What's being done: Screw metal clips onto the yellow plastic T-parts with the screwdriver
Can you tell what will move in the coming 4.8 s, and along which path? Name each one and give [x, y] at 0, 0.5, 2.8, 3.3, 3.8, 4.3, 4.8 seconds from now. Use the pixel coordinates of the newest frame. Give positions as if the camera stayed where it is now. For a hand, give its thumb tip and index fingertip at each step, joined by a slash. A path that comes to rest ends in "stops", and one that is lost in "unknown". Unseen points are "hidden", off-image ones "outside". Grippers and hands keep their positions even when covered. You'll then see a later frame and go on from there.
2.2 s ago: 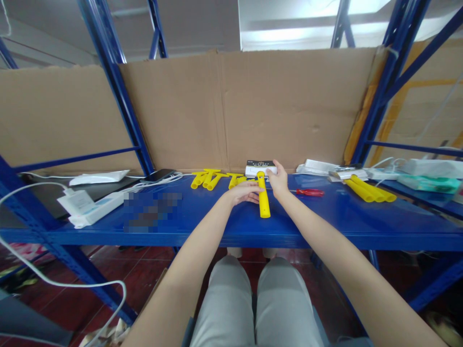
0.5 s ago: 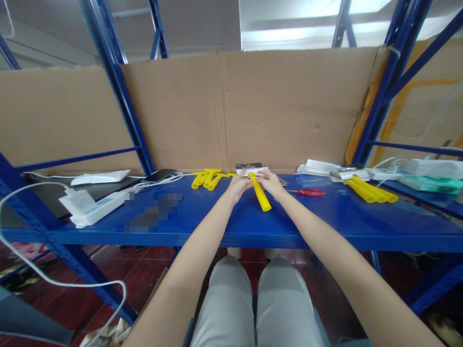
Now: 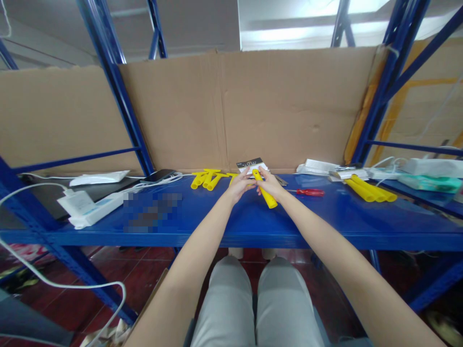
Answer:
yellow scraper with card sleeve: [260, 182] [261, 182] [340, 175] [340, 176] [340, 177] [340, 175] [344, 182]
left hand: [256, 182]/[250, 164] [257, 181]/[251, 164] [258, 181]/[256, 167] [258, 180]/[255, 167] [257, 181]/[255, 168] [236, 177]/[237, 170] [238, 189]/[236, 180]
right hand: [254, 183]/[257, 164] [255, 183]/[255, 163] [337, 181]/[338, 177] [337, 182]/[340, 176] [339, 184]/[335, 177] [335, 182]/[335, 177] [317, 164]/[315, 164]

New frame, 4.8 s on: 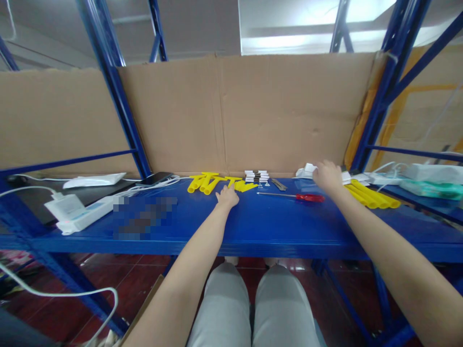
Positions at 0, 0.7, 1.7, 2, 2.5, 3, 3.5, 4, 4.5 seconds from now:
yellow plastic T-handle: [231, 183] [230, 183] [266, 175] [268, 179] [259, 183] [247, 191] [243, 194] stops
left hand: [235, 193]/[234, 184] [233, 189]/[234, 181] [256, 185]/[257, 174] [257, 191]/[261, 178] [250, 192]/[251, 181] [249, 192]/[254, 182] [250, 194]/[257, 187] stops
right hand: [317, 169]/[314, 168] [282, 179]/[277, 176] [290, 166]/[283, 171] [291, 170]/[287, 171] [277, 181]/[272, 181] [265, 192]/[264, 190] [264, 191]/[265, 191] [290, 187]/[283, 184] [285, 189]/[277, 187]

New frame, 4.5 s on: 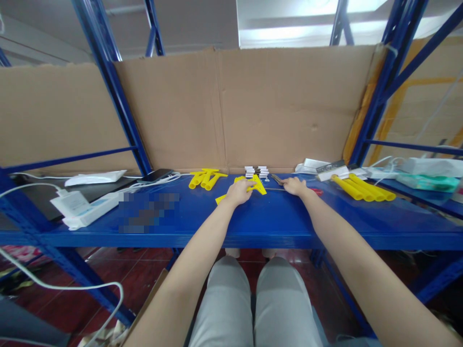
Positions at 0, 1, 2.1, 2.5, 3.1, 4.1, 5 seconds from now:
flat metal blade: hidden [278, 180] [282, 181] [287, 179] [274, 175] [278, 188] [271, 191]
left hand: [251, 190]/[256, 183] [250, 190]/[255, 183] [251, 189]/[256, 183] [251, 189]/[256, 184] [252, 191]/[257, 185] [257, 195]/[263, 187] [260, 193]/[268, 187]
right hand: [284, 184]/[277, 182] [284, 184]/[275, 184] [282, 181]/[279, 183] [290, 180]/[286, 179] [276, 176]/[278, 175] [268, 177]/[270, 173] [261, 179]/[264, 177]

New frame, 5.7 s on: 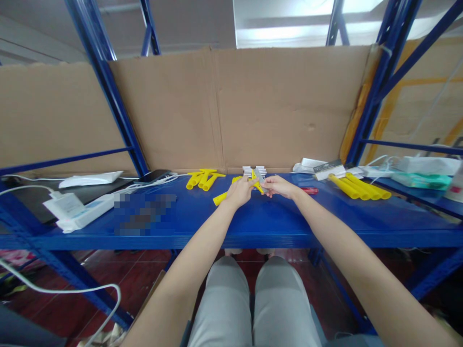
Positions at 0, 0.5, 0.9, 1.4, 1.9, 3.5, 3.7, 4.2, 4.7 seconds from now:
yellow plastic T-handle: [239, 191] [240, 192] [240, 193] [239, 192] [238, 192] [216, 197] stops
flat metal blade: [260, 181] [261, 185] [261, 184] [260, 183] [258, 183] [225, 176] stops
left hand: [252, 187]/[258, 179] [252, 189]/[261, 182] [253, 189]/[261, 182] [251, 189]/[258, 181] [250, 190]/[258, 183] [226, 183]/[228, 178] stops
right hand: [257, 185]/[261, 188] [256, 188]/[264, 192] [257, 187]/[263, 191] [259, 187]/[263, 190] [258, 189]/[263, 192] [248, 183]/[244, 184] [249, 184]/[244, 184] [248, 186]/[244, 185] [249, 180]/[246, 182]

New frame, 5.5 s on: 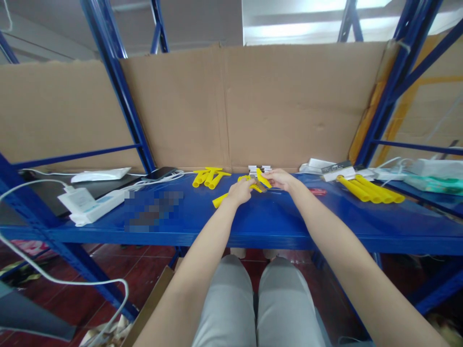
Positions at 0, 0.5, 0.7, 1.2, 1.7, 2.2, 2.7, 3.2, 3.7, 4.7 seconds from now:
right hand: [260, 175]/[259, 176] [257, 178]/[257, 177] [256, 177]/[256, 178] [256, 176]/[255, 175] [256, 178]/[257, 177] [255, 179]/[259, 179] [255, 179]/[255, 178] [254, 178]/[255, 177] [256, 178]/[259, 179] [252, 186]/[260, 188]

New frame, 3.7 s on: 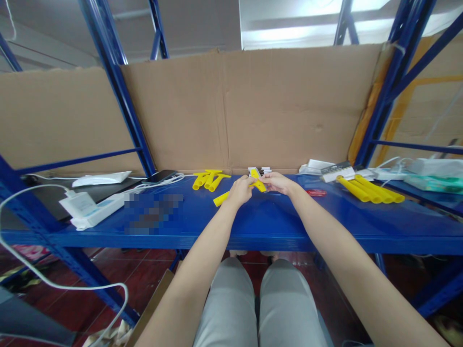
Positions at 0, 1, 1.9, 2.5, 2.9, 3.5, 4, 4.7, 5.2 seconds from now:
small yellow clamp plate: [258, 180] [255, 182] [251, 184] [256, 189] [259, 191] stops
right hand: [255, 180]/[259, 181] [252, 188]/[260, 190] [266, 186]/[260, 186] [269, 190]/[267, 190] [270, 186]/[268, 188] [261, 180]/[257, 182] [264, 182]/[255, 185] [266, 177]/[255, 177] [259, 185]/[259, 184]

